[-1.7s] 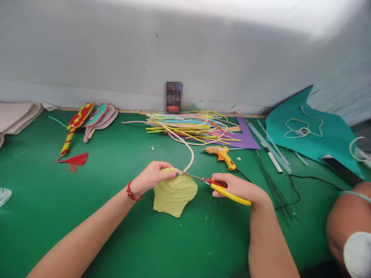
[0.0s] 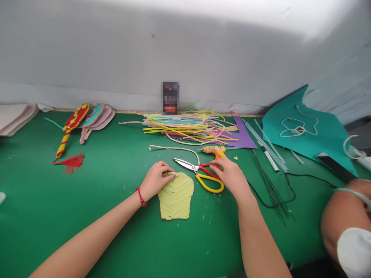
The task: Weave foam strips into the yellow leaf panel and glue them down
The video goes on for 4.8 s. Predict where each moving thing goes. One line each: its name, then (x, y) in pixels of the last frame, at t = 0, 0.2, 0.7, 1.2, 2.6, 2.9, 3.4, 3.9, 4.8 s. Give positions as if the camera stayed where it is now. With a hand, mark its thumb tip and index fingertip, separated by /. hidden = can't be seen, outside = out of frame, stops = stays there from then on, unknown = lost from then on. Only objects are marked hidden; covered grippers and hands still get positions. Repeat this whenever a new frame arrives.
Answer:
yellow hot glue gun: (219, 152) (219, 152) (217, 151) (212, 153) (196, 165) stops
short pale pink strip piece: (173, 174) (173, 173) (175, 173) (174, 173) (162, 171) stops
left hand: (174, 175)/(175, 174) (173, 176)/(175, 169) (172, 173)/(173, 172) (172, 173)/(171, 174) (178, 200)/(180, 188) (177, 200)/(180, 188) (177, 200)/(180, 188) (177, 199)/(181, 189) (178, 200)/(175, 183)
right hand: (213, 165)/(211, 165) (222, 157)/(229, 158) (221, 153)/(223, 157) (205, 165)/(213, 157) (199, 178)/(203, 166) stops

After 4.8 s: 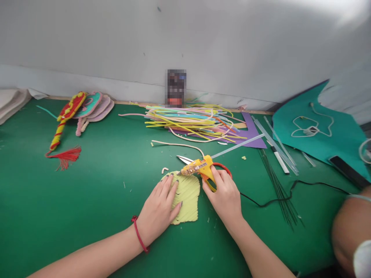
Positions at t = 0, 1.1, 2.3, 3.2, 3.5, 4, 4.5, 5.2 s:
scissors with red and yellow handles: (197, 166) (197, 166) (197, 166) (197, 166) (204, 170) (206, 163) stops
yellow hot glue gun: (203, 166) (203, 166) (208, 165) (228, 160) stops
short pale pink strip piece: (165, 169) (165, 169) (165, 169) (165, 169) (165, 169) (165, 169) (164, 170) (178, 175)
right hand: (207, 179)/(209, 166) (208, 179)/(209, 166) (212, 178)/(215, 166) (224, 167)/(237, 160) (214, 175)/(215, 171) (215, 170)/(218, 171) (199, 164)/(200, 169) (187, 171)/(185, 172)

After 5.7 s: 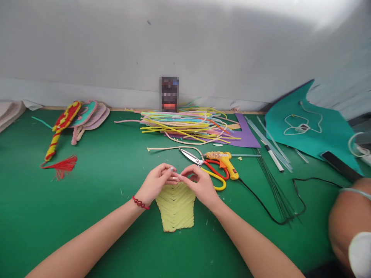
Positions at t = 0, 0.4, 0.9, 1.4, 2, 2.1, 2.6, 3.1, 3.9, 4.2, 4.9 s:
left hand: (178, 169)/(175, 171) (180, 178)/(177, 175) (172, 173)/(173, 176) (171, 176)/(171, 178) (169, 175)/(168, 176) (169, 175)/(169, 177) (169, 183)/(172, 175) (177, 201)/(176, 184) (177, 201)/(176, 184) (170, 194)/(173, 182) (176, 178)/(177, 176)

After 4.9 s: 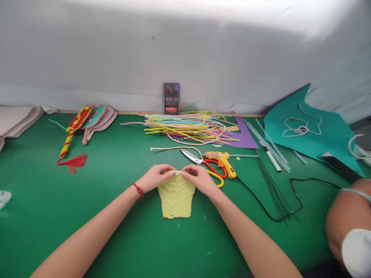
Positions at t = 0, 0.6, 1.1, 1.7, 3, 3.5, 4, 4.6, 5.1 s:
long pale pink strip: (178, 148) (178, 148) (178, 148) (178, 148) (172, 117) (210, 154) (205, 161) (205, 169) (207, 179)
left hand: (176, 174)/(177, 173) (177, 174)/(176, 176) (175, 171)/(175, 176) (176, 173)/(175, 177) (168, 173)/(165, 175) (169, 170)/(170, 155) (168, 163)/(169, 165) (171, 167)/(171, 170) (176, 169)/(176, 174)
right hand: (181, 173)/(181, 174) (179, 174)/(178, 175) (179, 174)/(178, 175) (178, 175)/(178, 177) (172, 122)/(170, 121) (216, 153)/(216, 155) (207, 159)/(209, 160) (204, 178)/(214, 172) (184, 182)/(179, 180)

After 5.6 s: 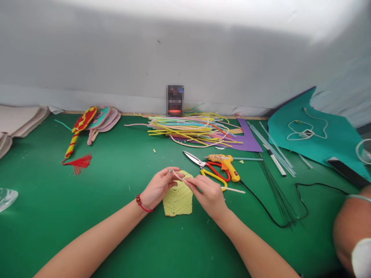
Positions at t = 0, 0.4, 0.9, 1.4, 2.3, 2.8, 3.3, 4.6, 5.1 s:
long pale pink strip: (209, 186) (210, 180) (212, 176) (206, 177) stops
left hand: (175, 170)/(178, 173) (179, 170)/(178, 179) (169, 179)/(167, 175) (175, 182)/(179, 173) (176, 180)/(178, 175) (176, 178)/(178, 177) (177, 176)/(176, 178) (177, 180)/(178, 177) (179, 177)/(177, 178)
right hand: (189, 184)/(183, 182) (190, 182)/(185, 182) (194, 177)/(189, 176) (185, 183)/(183, 184) (185, 181)/(185, 183) (186, 180)/(185, 183) (185, 182)/(184, 183) (181, 180)/(181, 183) (180, 180)/(181, 183)

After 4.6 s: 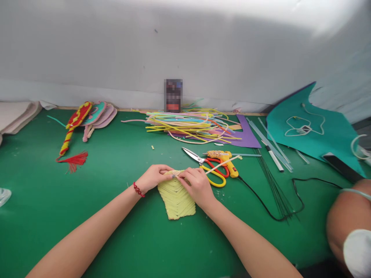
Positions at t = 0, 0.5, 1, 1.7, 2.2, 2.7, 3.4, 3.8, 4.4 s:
long pale pink strip: (208, 172) (208, 172) (208, 172) (204, 157) (201, 156) (195, 152) (206, 153) (184, 147) (189, 147)
right hand: (180, 177)/(180, 180) (180, 177)/(180, 180) (179, 176)/(179, 177) (182, 175)/(180, 176) (183, 177)/(179, 178) (184, 178)/(179, 181) (187, 174)/(185, 177) (187, 172)/(184, 163) (184, 174)/(184, 176)

